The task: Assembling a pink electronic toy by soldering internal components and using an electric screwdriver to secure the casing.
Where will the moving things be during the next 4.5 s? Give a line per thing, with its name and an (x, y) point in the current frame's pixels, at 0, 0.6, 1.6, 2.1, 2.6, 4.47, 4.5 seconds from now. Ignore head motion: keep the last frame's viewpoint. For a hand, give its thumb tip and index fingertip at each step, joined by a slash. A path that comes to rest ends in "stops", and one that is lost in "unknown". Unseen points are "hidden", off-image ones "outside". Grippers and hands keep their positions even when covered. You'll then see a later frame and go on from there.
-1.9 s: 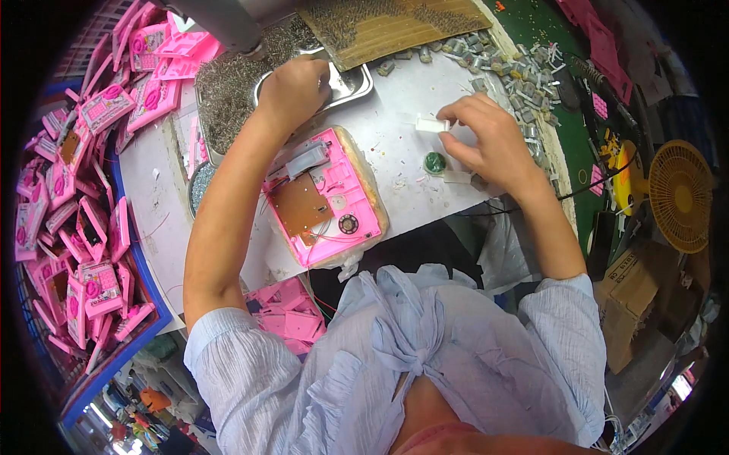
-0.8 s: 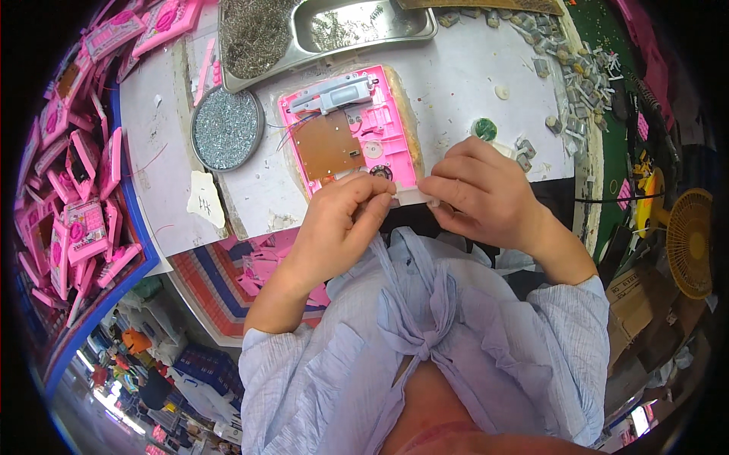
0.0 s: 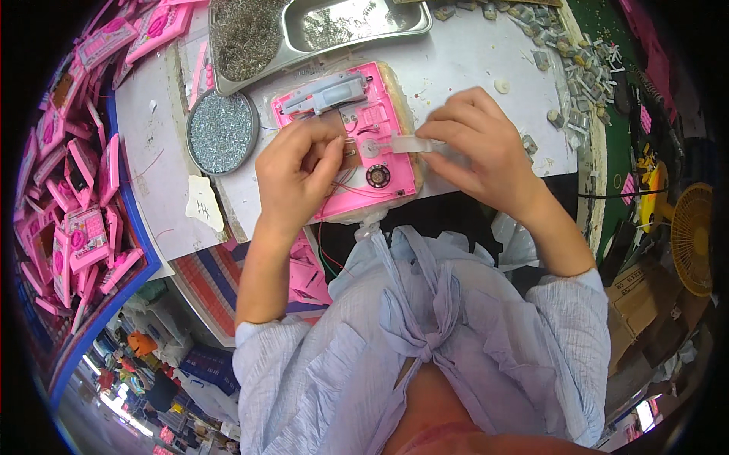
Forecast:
white translucent plastic latch: (408, 144) (378, 150) hidden hidden hidden hidden hidden
small silver motor: hidden hidden (485, 69) (523, 137) (546, 151) (417, 163) (417, 164)
left hand: (339, 138)/(334, 133) (341, 147)/(335, 142) (402, 111)/(392, 84) (504, 139)/(516, 123) outside (405, 185)/(393, 158) (404, 184)/(392, 157)
right hand: (434, 154)/(426, 134) (407, 156)/(390, 140) (491, 92)/(498, 73) (530, 147)/(512, 121) (550, 164)/(545, 135) (420, 181)/(406, 146) (419, 181)/(405, 146)

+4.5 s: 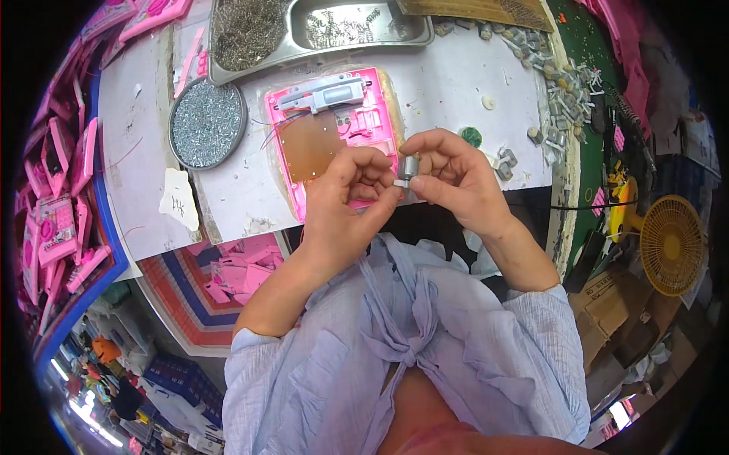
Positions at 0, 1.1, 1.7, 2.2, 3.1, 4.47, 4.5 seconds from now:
small silver motor: (408, 169) (396, 203) (434, 128) (371, 117) hidden (370, 118) (370, 118)
left hand: (393, 189)/(384, 161) (375, 205)/(370, 193) (379, 147)/(372, 131) (313, 153)/(289, 125) (301, 160)/(296, 156) (347, 113)/(348, 107) (348, 113)/(349, 107)
right hand: (411, 186)/(399, 151) (403, 213)/(397, 190) (436, 139)/(434, 114) (381, 128)/(375, 105) (331, 141)/(324, 131) (642, 172)/(642, 165) (644, 170)/(643, 162)

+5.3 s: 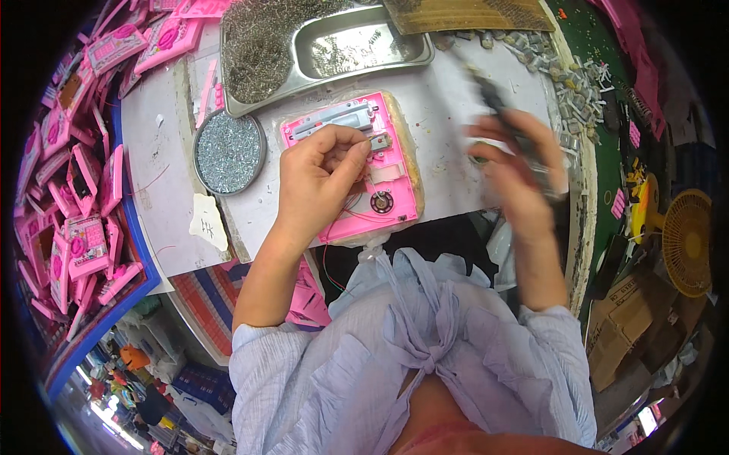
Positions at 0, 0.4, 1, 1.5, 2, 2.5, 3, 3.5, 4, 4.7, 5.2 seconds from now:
black soldering iron: (518, 139) (412, 120) (498, 200) (491, 198) (489, 196) (499, 194) (487, 188) (482, 189) (483, 199) (487, 198) (497, 187)
left hand: (365, 148)/(364, 144) (360, 147)/(363, 149) (372, 157)/(369, 148) (372, 156)/(368, 147) (370, 155)/(368, 146) (372, 155)/(366, 146) (370, 147)/(366, 142) (372, 147)/(365, 143) (371, 146)/(366, 143) (373, 147)/(368, 141) (301, 183)/(297, 175)
right hand: (489, 166)/(504, 105) (375, 143)/(377, 94) (468, 197)/(473, 175) (454, 194)/(458, 171) (454, 193)/(458, 171) (462, 191)/(468, 168) (451, 184)/(458, 162) (447, 183)/(451, 163) (448, 186)/(450, 169) (453, 183)/(453, 169) (467, 175)/(471, 158)

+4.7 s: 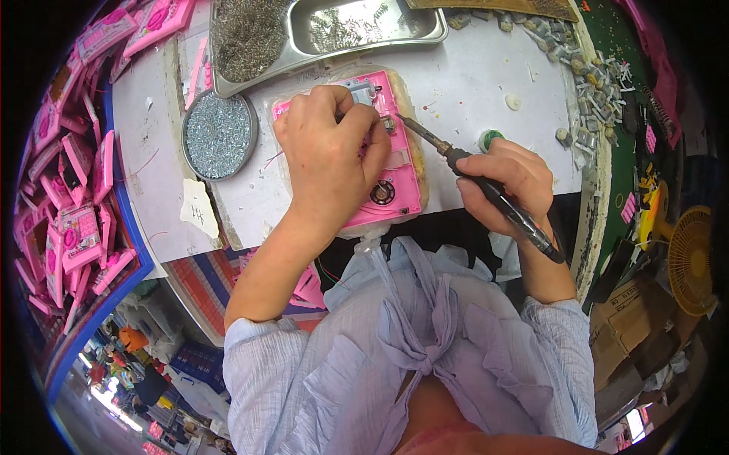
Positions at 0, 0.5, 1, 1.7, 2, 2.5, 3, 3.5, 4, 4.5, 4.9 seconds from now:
black soldering iron: (499, 196) (511, 186) (416, 117) (386, 107) (374, 110) (359, 158) (471, 147) (459, 186) (452, 184) (459, 188) (455, 179)
left hand: (375, 130)/(369, 123) (295, 167)/(291, 159) (334, 127)/(332, 121) (326, 127)/(330, 123) (329, 131)/(333, 127) (317, 136)/(310, 128) (335, 130)/(326, 128) stops
right hand: (463, 175)/(465, 161) (479, 168)/(486, 150) (375, 130)/(364, 73) (341, 118)/(332, 58) (341, 124)/(323, 68) (360, 157)/(321, 130) (431, 151)/(442, 107) (426, 171)/(421, 152) (419, 165)/(405, 151) (429, 173)/(411, 160) (427, 163)/(406, 153)

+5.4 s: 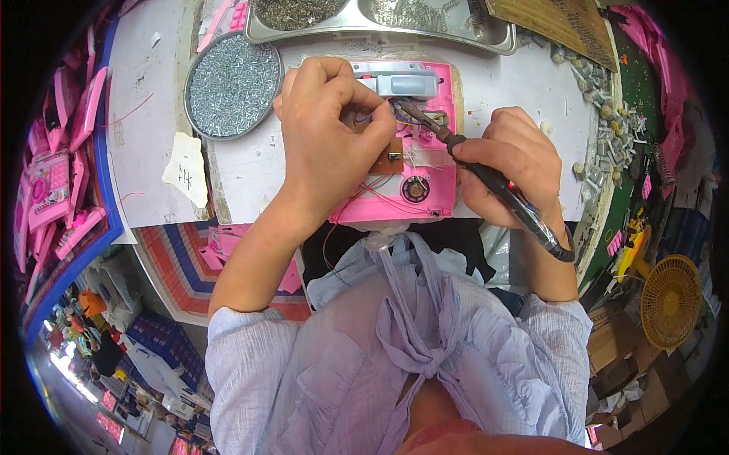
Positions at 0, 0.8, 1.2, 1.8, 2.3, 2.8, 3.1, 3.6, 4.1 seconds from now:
black soldering iron: (501, 188) (513, 194) (516, 195) (560, 211) (566, 218) (545, 187) (468, 143) (518, 174) (540, 202)
left hand: (376, 109)/(370, 105) (375, 110)/(367, 105) (375, 108)/(367, 104) (410, 145)/(418, 127) (402, 145)/(421, 125) (403, 148)/(401, 141) (412, 148)/(406, 140) (403, 156)/(407, 144) (393, 175)/(403, 165)
right hand: (471, 164)/(462, 148) (478, 171)/(478, 157) (480, 174)/(484, 159) (536, 193)/(551, 174) (540, 197)/(559, 181) (504, 181)/(523, 144) (433, 141)/(439, 95) (470, 159)/(491, 119) (498, 199)/(493, 182)

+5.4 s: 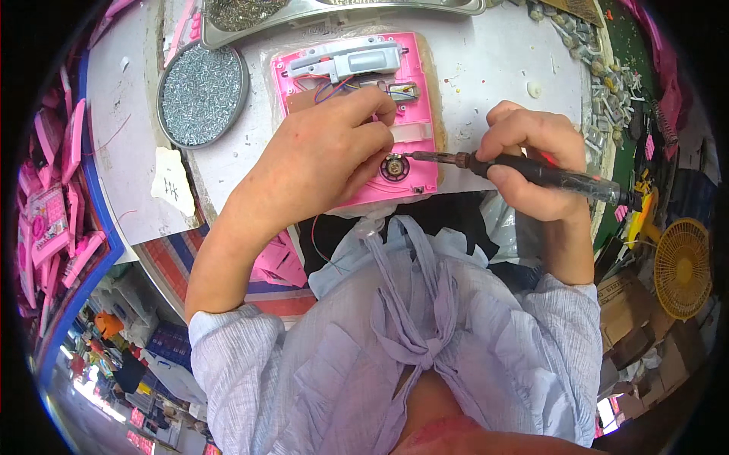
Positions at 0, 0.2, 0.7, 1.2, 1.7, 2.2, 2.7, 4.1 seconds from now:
black soldering iron: (530, 171) (529, 173) (527, 176) (587, 227) (692, 260) hidden hidden (700, 187)
left hand: (372, 156)/(379, 144) (382, 155)/(379, 147) (383, 157)/(383, 147) (374, 157)/(379, 148) (369, 156)/(376, 146) (344, 154)/(359, 132) (358, 158)/(383, 141) (384, 92)/(380, 71)
right hand: (493, 175)/(485, 152) (486, 176)/(477, 155) (477, 173)/(466, 152) (540, 192)/(537, 163) (682, 222)/(683, 222) (615, 141)/(621, 131) (398, 176)/(411, 171) (411, 133)/(417, 123)

